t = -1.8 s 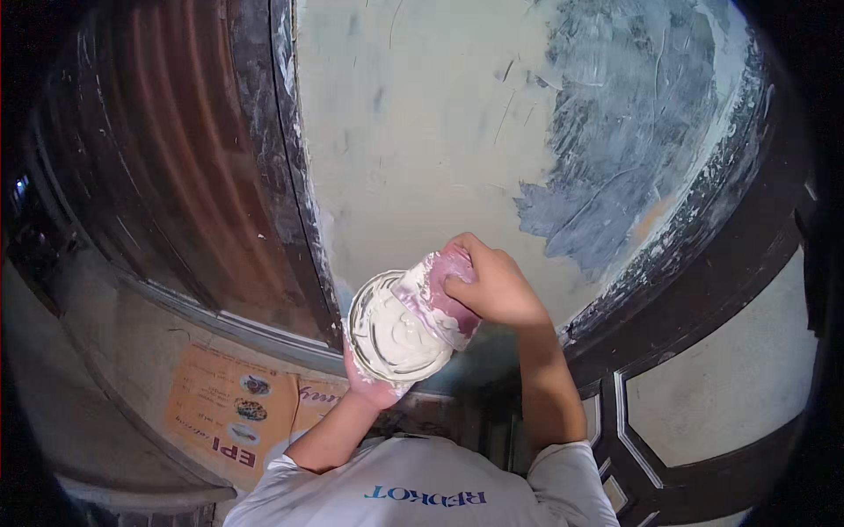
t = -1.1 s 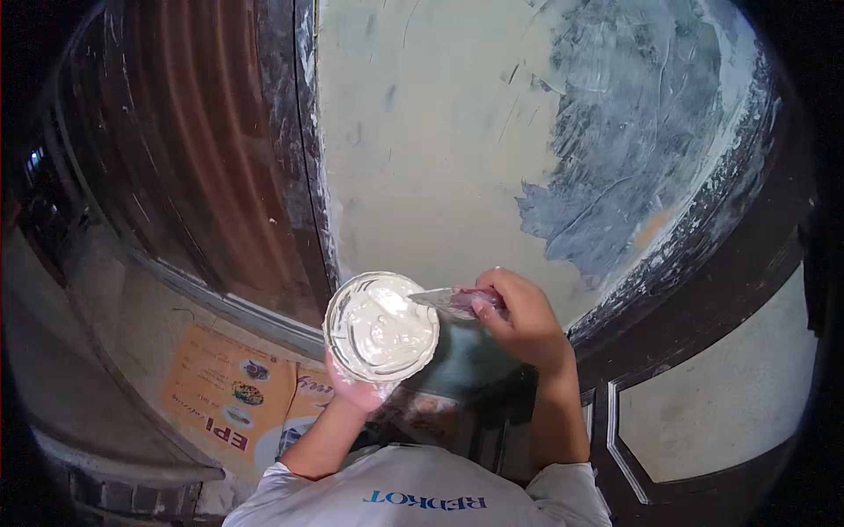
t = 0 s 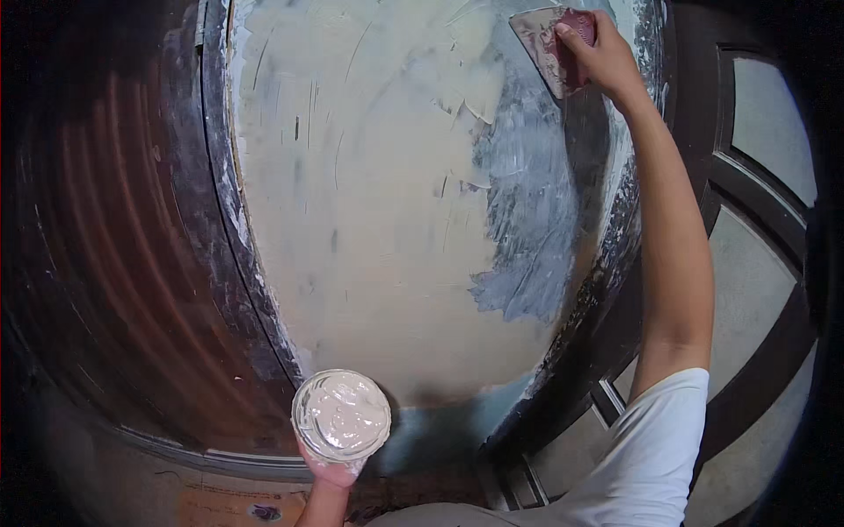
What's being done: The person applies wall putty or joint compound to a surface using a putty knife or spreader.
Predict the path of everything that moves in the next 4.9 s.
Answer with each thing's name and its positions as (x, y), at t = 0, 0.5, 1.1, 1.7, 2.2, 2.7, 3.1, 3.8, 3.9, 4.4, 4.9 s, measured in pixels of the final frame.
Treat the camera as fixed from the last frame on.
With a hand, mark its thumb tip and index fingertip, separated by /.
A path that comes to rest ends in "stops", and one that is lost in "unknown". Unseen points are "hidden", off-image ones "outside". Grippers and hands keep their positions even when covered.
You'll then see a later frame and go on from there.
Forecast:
round lid with white putty: (340, 415) (357, 408) (373, 408) (367, 407) (367, 408) (366, 412) (365, 412) (365, 412) (366, 412) (357, 406) (362, 413)
pink putty spreader: (554, 47) (526, 38) (506, 7) (531, 8) (541, 19) (537, 62) (595, 31) (455, 377) (442, 386) (443, 386) (404, 379)
left hand: (299, 415)/(330, 388) (314, 408)/(343, 378) (332, 411)/(357, 379) (326, 413)/(352, 381) stops
right hand: (547, 34)/(563, 30) (523, 19)/(540, 11) outside outside outside (554, 29)/(571, 27) (613, 14)/(635, 25) (464, 362)/(458, 347) (453, 369)/(446, 347) (450, 372)/(445, 348) (419, 377)/(408, 361)

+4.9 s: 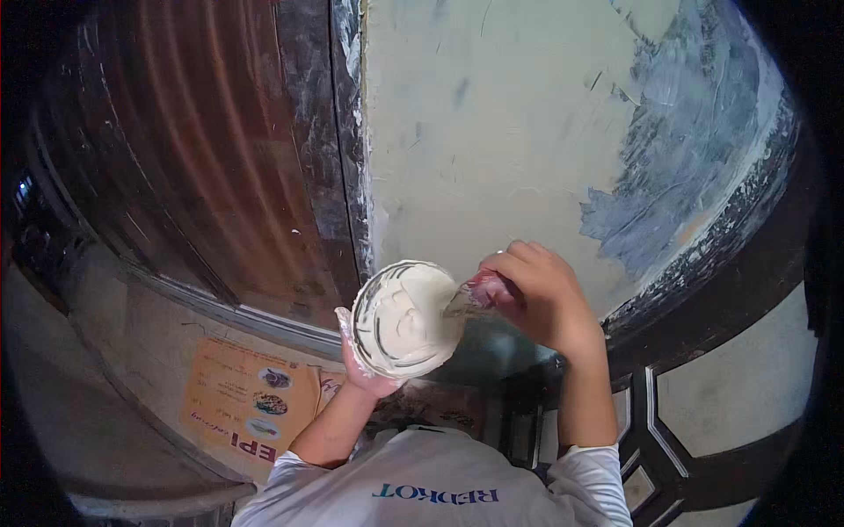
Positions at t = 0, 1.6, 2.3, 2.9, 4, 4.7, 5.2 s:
round lid with white putty: (407, 319) hidden hidden (418, 338) (406, 341) (395, 342) (390, 340)
pink putty spreader: (477, 294) (631, 240) (611, 231) (623, 250) (559, 264) (594, 255) (528, 306)
right hand: (495, 297)/(490, 273) (648, 240)/(651, 235) (625, 234)/(627, 230) (639, 256)/(638, 253) (580, 260)/(579, 255) (601, 263)/(601, 258) (536, 309)/(537, 302)

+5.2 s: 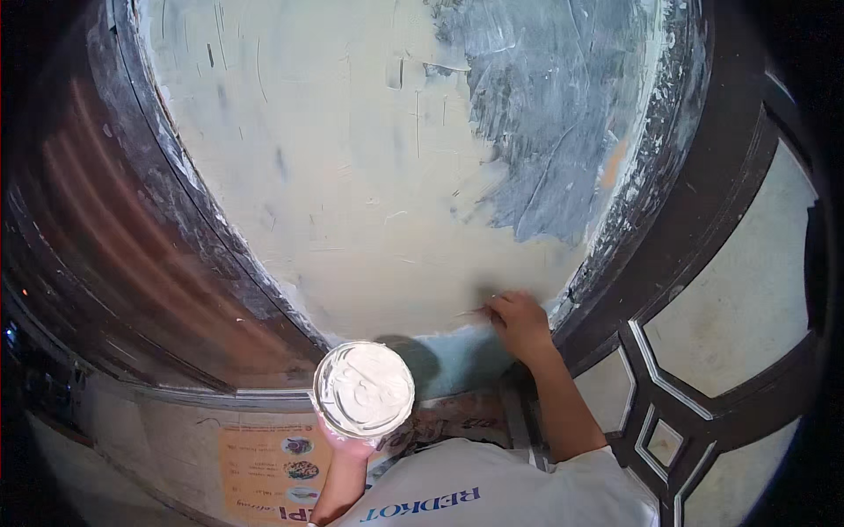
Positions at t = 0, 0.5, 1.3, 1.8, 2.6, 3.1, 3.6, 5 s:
round lid with white putty: (363, 390) (358, 388) (380, 385) (404, 381) (418, 384) (393, 369) (356, 383) (375, 378)
pink putty spreader: (483, 312) (519, 196) (561, 219) (590, 156) (543, 241) (499, 339) (457, 338) (450, 328)
left hand: (314, 393)/(346, 364) (312, 392)/(345, 362) (331, 386)/(364, 356) (353, 388)/(388, 354) (368, 392)/(402, 358) (331, 393)/(370, 345) (290, 412)/(327, 358) (308, 416)/(344, 351)
right hand: (491, 312)/(489, 305) (539, 203)/(546, 193) (585, 214)/(580, 208) (605, 152)/(602, 146) (561, 233)/(565, 232) (521, 322)/(512, 304) (484, 328)/(478, 313) (476, 364)/(463, 343)

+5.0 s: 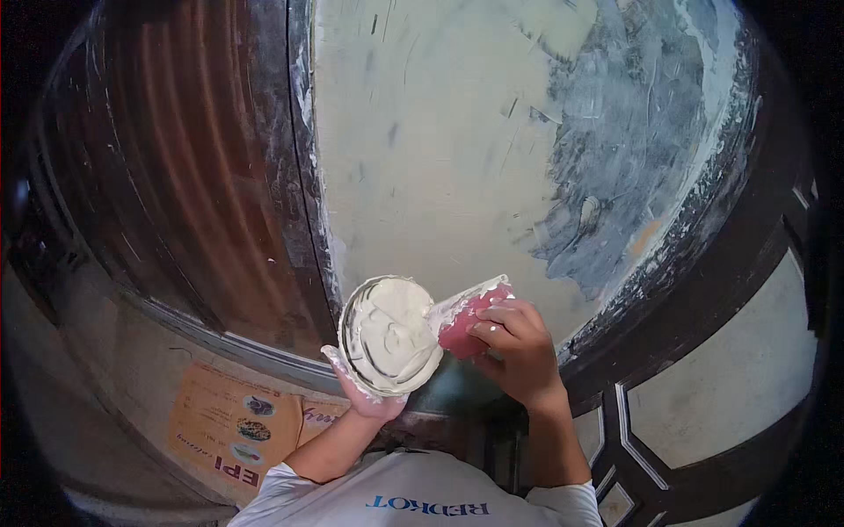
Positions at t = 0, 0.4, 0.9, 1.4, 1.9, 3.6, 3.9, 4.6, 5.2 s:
round lid with white putty: (390, 336) (421, 349) (430, 365) (386, 361) (371, 350) (359, 346) (361, 347) (367, 350) (368, 351)
pink putty spreader: (468, 315) (484, 319) (538, 326) (533, 293) (554, 306) (540, 301) (545, 339) (546, 334) (535, 349)
left hand: (323, 346)/(374, 305) (357, 348)/(408, 318) (378, 354)/(422, 338) (339, 354)/(376, 334) (325, 340)/(367, 323) (318, 322)/(359, 317) unknown
right hand: (477, 353)/(475, 329) (500, 344)/(502, 322) (557, 326)/(550, 317) (546, 296)/(549, 286) (565, 305)/(567, 296) (552, 308)/(556, 298) (555, 345)/(557, 336) (551, 343)/(557, 334) (542, 353)/(543, 348)

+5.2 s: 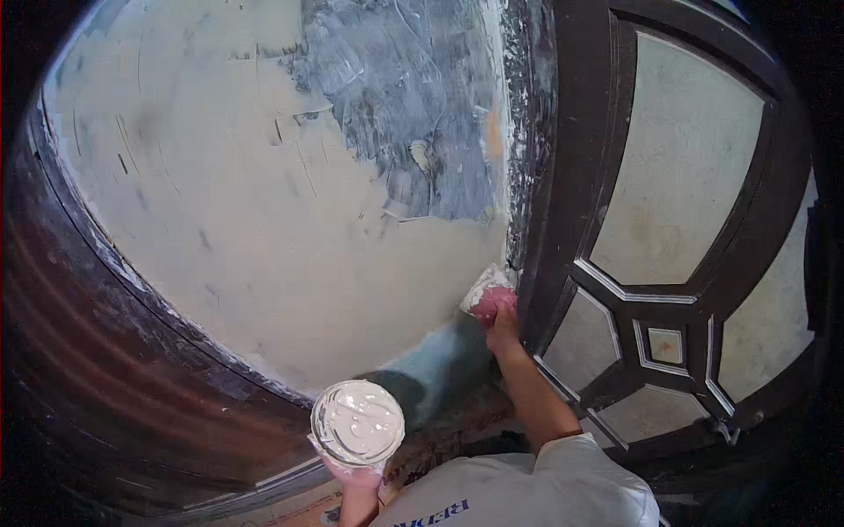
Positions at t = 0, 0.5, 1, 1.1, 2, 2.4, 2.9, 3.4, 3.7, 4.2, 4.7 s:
round lid with white putty: (357, 423) (380, 417) (401, 411) (403, 413) (414, 438) (390, 442) (361, 446) (355, 441) (357, 438) (353, 431) (337, 432)
pink putty spreader: (489, 296) (471, 270) (492, 294) (485, 295) (471, 292) (478, 229) (420, 187) (379, 128) (434, 85) (446, 336) (403, 373)
right hand: (498, 295)/(495, 289) (482, 267)/(480, 260) (501, 287)/(499, 283) (495, 288)/(492, 284) (479, 282)/(471, 266) (482, 228)/(495, 210) (434, 189)/(438, 159) (381, 124)/(399, 86) (429, 72)/(461, 57) (456, 326)/(444, 315) (411, 351)/(390, 337)

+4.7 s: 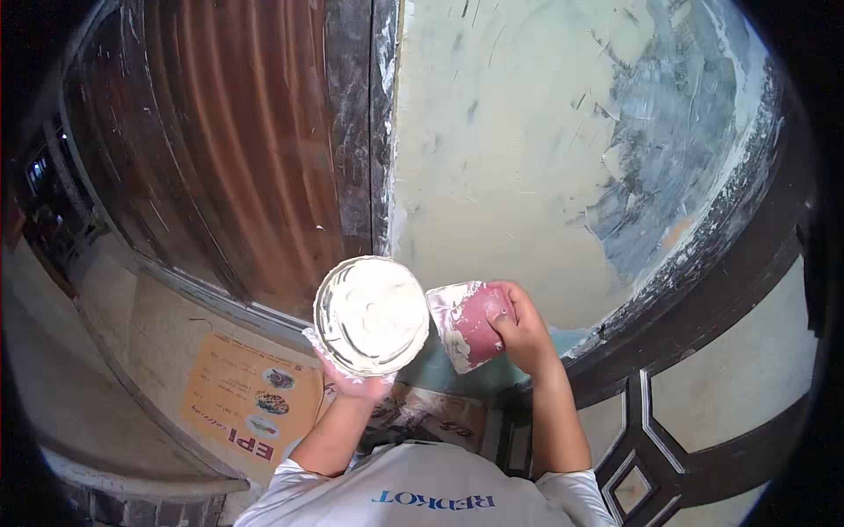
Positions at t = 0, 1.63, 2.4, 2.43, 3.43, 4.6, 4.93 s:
round lid with white putty: (372, 316) (371, 310) hidden hidden (411, 311) stops
pink putty spreader: (468, 323) (422, 276) (482, 292) (482, 295) (683, 82) (714, 16) (702, 12)
left hand: (310, 332)/(349, 290) (311, 311)/(357, 283) unknown
right hand: (493, 313)/(487, 288) (432, 315)/(424, 291) (495, 305)/(507, 295) (494, 307)/(506, 297) (695, 72)/(705, 76) unknown

